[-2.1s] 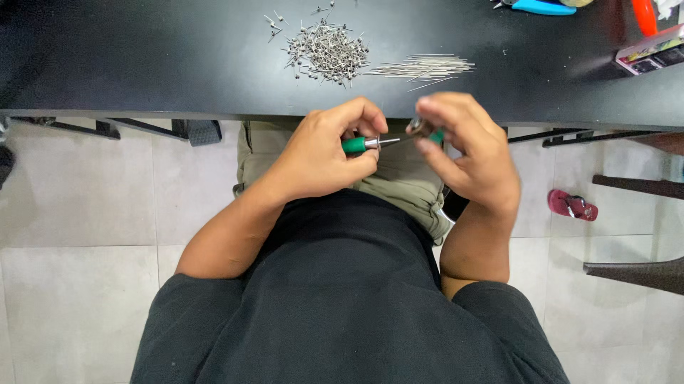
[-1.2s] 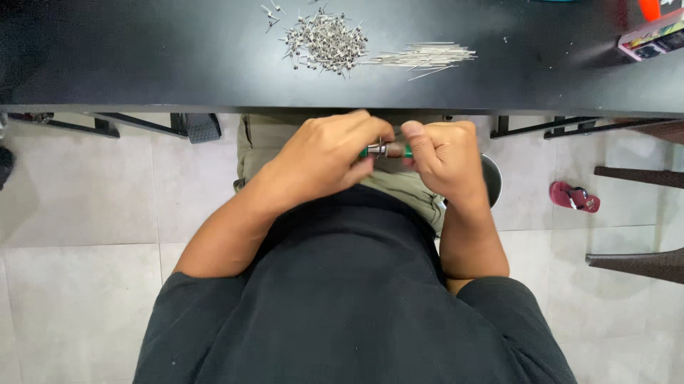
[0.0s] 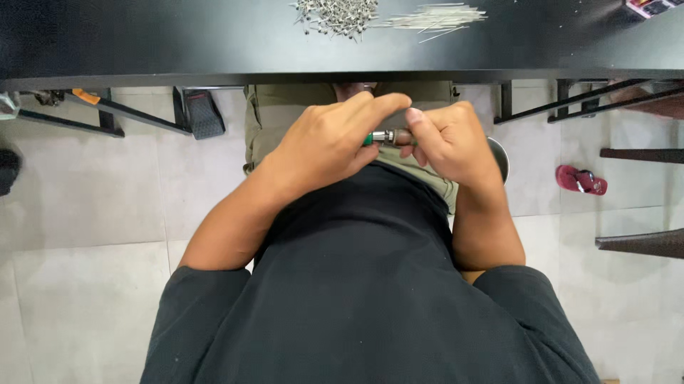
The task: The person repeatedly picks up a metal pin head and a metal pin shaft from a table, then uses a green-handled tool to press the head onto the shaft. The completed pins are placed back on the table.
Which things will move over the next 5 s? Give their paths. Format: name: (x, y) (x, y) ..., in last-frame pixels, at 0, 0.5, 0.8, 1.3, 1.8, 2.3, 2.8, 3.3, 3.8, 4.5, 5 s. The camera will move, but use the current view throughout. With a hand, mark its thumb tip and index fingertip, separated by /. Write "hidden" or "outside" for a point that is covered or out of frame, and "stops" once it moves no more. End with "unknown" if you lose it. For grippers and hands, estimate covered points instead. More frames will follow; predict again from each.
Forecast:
green-handled tool with thin metal rod: (372, 138) (349, 72) (305, 24) (383, 85) (385, 95) (380, 87) (382, 98) (382, 97) (383, 100) (378, 82) (319, 40)
green and bronze tool cap: (402, 137) (498, 37) hidden hidden hidden (440, 80) (414, 95) (411, 93) (413, 100) (452, 69) (451, 67)
thin metal pin: (389, 137) (368, 66) hidden hidden hidden hidden hidden hidden hidden hidden hidden
thin metal pin: hidden hidden hidden hidden (420, 90) (399, 82) (403, 97) (392, 110) (398, 99) (396, 75) hidden
left hand: (370, 139)/(403, 98) (369, 82)/(374, 11) (340, 13)/outside (408, 84)/(414, 71) (403, 99)/(424, 78) (396, 103)/(399, 70) (391, 111)/(401, 90) (380, 95)/(398, 82) (384, 101)/(412, 70) (388, 96)/(406, 34) (356, 29)/outside
right hand: (408, 115)/(413, 161) (482, 44)/(475, 15) (439, 33)/(440, 21) (454, 13)/(453, 14) (433, 66)/(436, 75) (431, 89)/(434, 67) (417, 100)/(419, 102) (410, 102)/(406, 89) (423, 72)/(427, 116) (451, 74)/(444, 55) (448, 17)/(448, 17)

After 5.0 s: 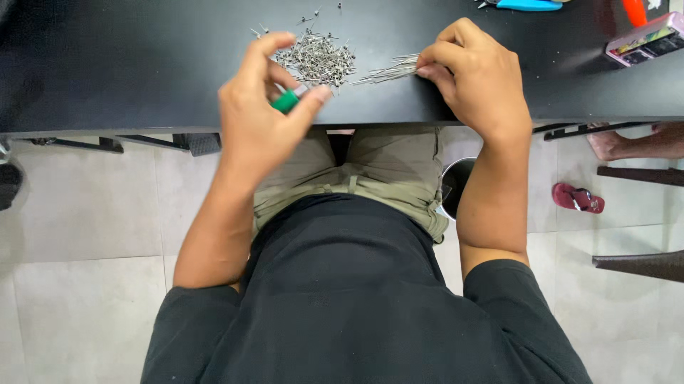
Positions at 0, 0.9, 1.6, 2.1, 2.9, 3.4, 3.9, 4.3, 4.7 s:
green-handled tool with thin metal rod: (289, 100) (350, 161) (349, 155) (357, 154) (359, 156) (355, 153) (281, 77) (335, 139) (342, 141)
green and bronze tool cap: (422, 123) (419, 119) (379, 151) (381, 150) (384, 153) (382, 152) hidden hidden hidden
thin metal pin: hidden (381, 136) (370, 138) (367, 154) (367, 158) (372, 152) hidden hidden hidden
left hand: (326, 90)/(293, 45) (366, 167)/(380, 150) (364, 162)/(370, 144) (354, 160)/(360, 147) (353, 158)/(369, 147) (357, 155)/(383, 110) (308, 60)/(285, 34) (363, 136)/(369, 117) (375, 161)/(394, 143)
right hand: (424, 65)/(424, 66) (401, 129)/(391, 107) (384, 156)/(388, 169) (389, 137)/(381, 133) (390, 136)/(383, 153) (386, 145)/(381, 156) (440, 67)/(442, 46) (442, 49)/(443, 56) (381, 148)/(394, 154)

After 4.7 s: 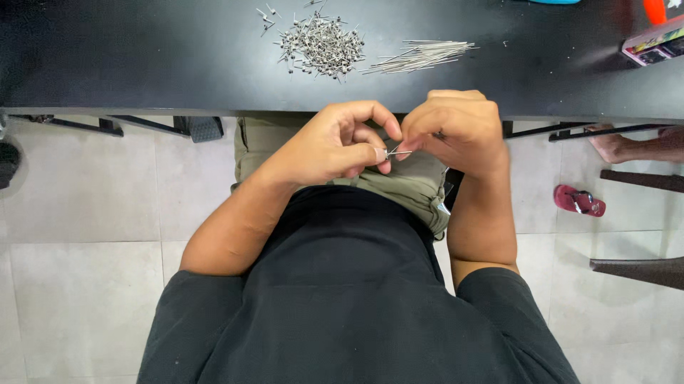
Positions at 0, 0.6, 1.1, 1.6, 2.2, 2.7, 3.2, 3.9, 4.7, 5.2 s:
green-handled tool with thin metal rod: (348, 133) (357, 137) (357, 147) (366, 152) (359, 147) (363, 146) (327, 99) (380, 141) (357, 153) (356, 133)
green and bronze tool cap: hidden (421, 134) (387, 145) (396, 148) (393, 145) (395, 146) (489, 68) (465, 98) (437, 134) (418, 130)
thin metal pin: (397, 149) (377, 130) (377, 143) (379, 149) (373, 156) (380, 145) hidden hidden hidden hidden
thin metal pin: hidden hidden hidden hidden hidden hidden hidden hidden (389, 151) (376, 127)
left hand: (381, 155)/(401, 137) (375, 145)/(377, 119) (368, 155)/(378, 134) (363, 153)/(381, 138) (363, 148)/(384, 131) (366, 147)/(394, 110) (353, 97)/(351, 51) (378, 141)/(387, 128) (377, 160)/(397, 148) (373, 143)/(375, 117)
right hand: (388, 141)/(401, 148) (410, 141)/(413, 124) (403, 149)/(400, 161) (404, 124)/(417, 163) (393, 155)/(393, 145) (404, 124)/(398, 155) (477, 76)/(465, 47) (439, 65)/(431, 76) (389, 138)/(399, 136) (407, 135)/(407, 120)

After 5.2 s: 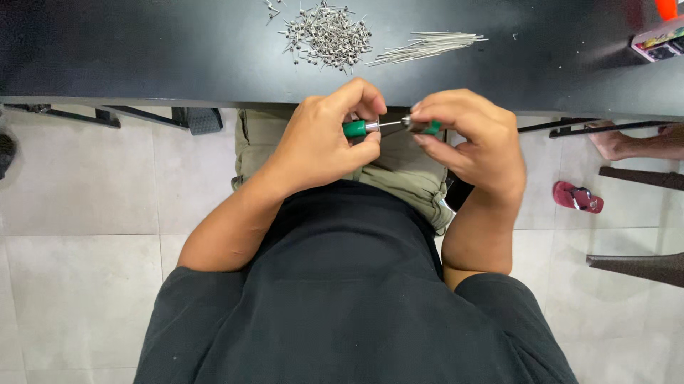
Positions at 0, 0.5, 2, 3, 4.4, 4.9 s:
green-handled tool with thin metal rod: (359, 128) (362, 140) (366, 137) (386, 133) (367, 141) (366, 138)
green and bronze tool cap: (422, 125) (399, 140) (395, 137) hidden (401, 140) (398, 137)
thin metal pin: (379, 122) (382, 156) (384, 137) hidden hidden hidden
left hand: (376, 138)/(379, 111) (372, 153)/(379, 124) (368, 143)/(394, 105) (381, 137)/(392, 123) (375, 146)/(394, 123) (367, 140)/(373, 135)
right hand: (411, 131)/(412, 115) (400, 145)/(402, 138) (400, 128)/(397, 151) (447, 56)/(447, 74) (412, 114)/(419, 159) (402, 135)/(396, 129)

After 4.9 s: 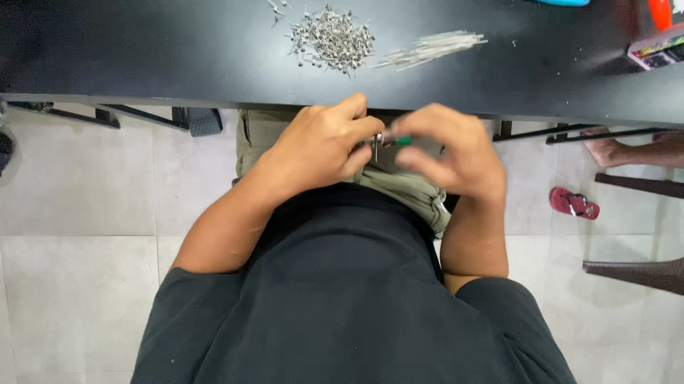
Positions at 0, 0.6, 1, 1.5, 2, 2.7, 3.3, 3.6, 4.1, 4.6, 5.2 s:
green-handled tool with thin metal rod: (366, 140) (368, 142) (354, 112) (325, 99) (377, 123) (358, 134) (362, 139) (369, 144) (366, 142) (365, 143) (320, 79)
green and bronze tool cap: (398, 139) (400, 142) (468, 86) hidden hidden (430, 111) (398, 139) (401, 142) (398, 138) (401, 141) (501, 55)
thin metal pin: hidden hidden hidden hidden hidden (387, 107) (384, 137) (385, 143) (376, 151) (380, 149) hidden
left hand: (367, 142)/(373, 136) (368, 140)/(400, 103) (371, 118)/(385, 56) (353, 94)/(356, 56) (374, 125)/(381, 111) (374, 141)/(390, 118) (374, 149)/(384, 129) (370, 149)/(391, 129) (364, 145)/(372, 140) (366, 148)/(383, 136) (345, 76)/(340, 33)
right hand: (402, 137)/(396, 131) (405, 124)/(407, 157) (455, 94)/(460, 56) (444, 43)/(443, 42) (451, 36)/(451, 50) (424, 119)/(416, 92) (405, 143)/(403, 152) (412, 116)/(416, 160) (395, 144)/(397, 128) (397, 146)/(396, 135) (485, 58)/(477, 23)

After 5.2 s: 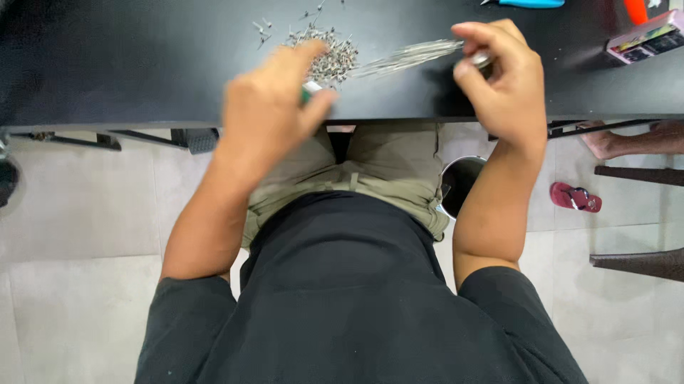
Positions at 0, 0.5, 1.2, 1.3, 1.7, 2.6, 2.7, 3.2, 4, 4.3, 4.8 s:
green-handled tool with thin metal rod: (307, 93) (319, 128) (353, 157) (352, 152) (351, 143) (355, 147) (360, 150) (355, 149) (287, 79) (317, 116) (374, 157)
green and bronze tool cap: (480, 60) (462, 84) (434, 121) (426, 111) (404, 136) (386, 145) (389, 145) (388, 145) (470, 52) hidden hidden
thin metal pin: hidden hidden (388, 144) (386, 128) (369, 135) (373, 130) (373, 147) (368, 154) hidden hidden hidden
left hand: (331, 89)/(323, 49) (350, 124)/(351, 105) (371, 164)/(388, 150) (369, 158)/(382, 142) (367, 151)/(369, 125) (361, 148)/(385, 122) (359, 151)/(373, 139) (356, 152)/(364, 146) (319, 74)/(304, 45) (352, 113)/(349, 83) (372, 159)/(391, 143)
right hand: (465, 64)/(455, 31) (440, 41)/(436, 44) (391, 125)/(398, 122) (415, 117)/(403, 95) (393, 143)/(398, 137) (395, 138)/(401, 159) (393, 123)/(408, 160) (383, 160)/(382, 146) (441, 58)/(437, 49) (424, 50)/(424, 48) (385, 142)/(396, 143)

